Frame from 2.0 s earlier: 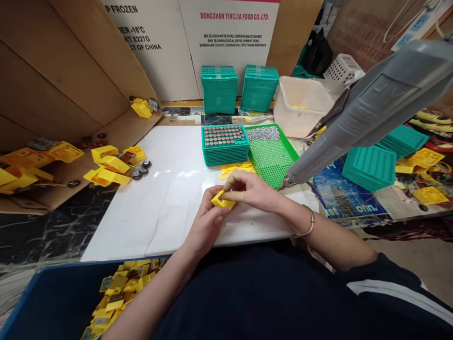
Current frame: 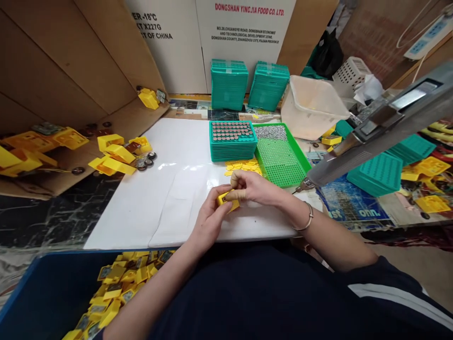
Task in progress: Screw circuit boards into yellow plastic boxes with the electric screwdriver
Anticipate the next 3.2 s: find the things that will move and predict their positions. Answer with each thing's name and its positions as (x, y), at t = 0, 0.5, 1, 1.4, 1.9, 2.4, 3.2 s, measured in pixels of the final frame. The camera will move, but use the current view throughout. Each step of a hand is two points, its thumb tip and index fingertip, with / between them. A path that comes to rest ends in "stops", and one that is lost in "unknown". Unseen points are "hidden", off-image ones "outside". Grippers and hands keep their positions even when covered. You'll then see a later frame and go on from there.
yellow plastic box: (228, 201) (217, 199) (225, 199) (232, 198) (239, 203) (238, 202) (251, 201)
grey electric screwdriver: (382, 130) (382, 130) (382, 130) (382, 130) (382, 130) (382, 130) (345, 110)
small flat yellow cover: hidden hidden (239, 194) (241, 193) (238, 200) (238, 201) (253, 200)
left hand: (231, 201)/(230, 190) (217, 194)/(219, 189) (227, 194)/(228, 189) (233, 195)/(234, 188) (242, 210)/(245, 196) (247, 197)/(247, 195) (260, 195)/(258, 194)
right hand: (225, 193)/(235, 189) (225, 176)/(220, 178) (240, 198)/(237, 195) (245, 194)/(239, 192) (239, 203)/(238, 192) unknown

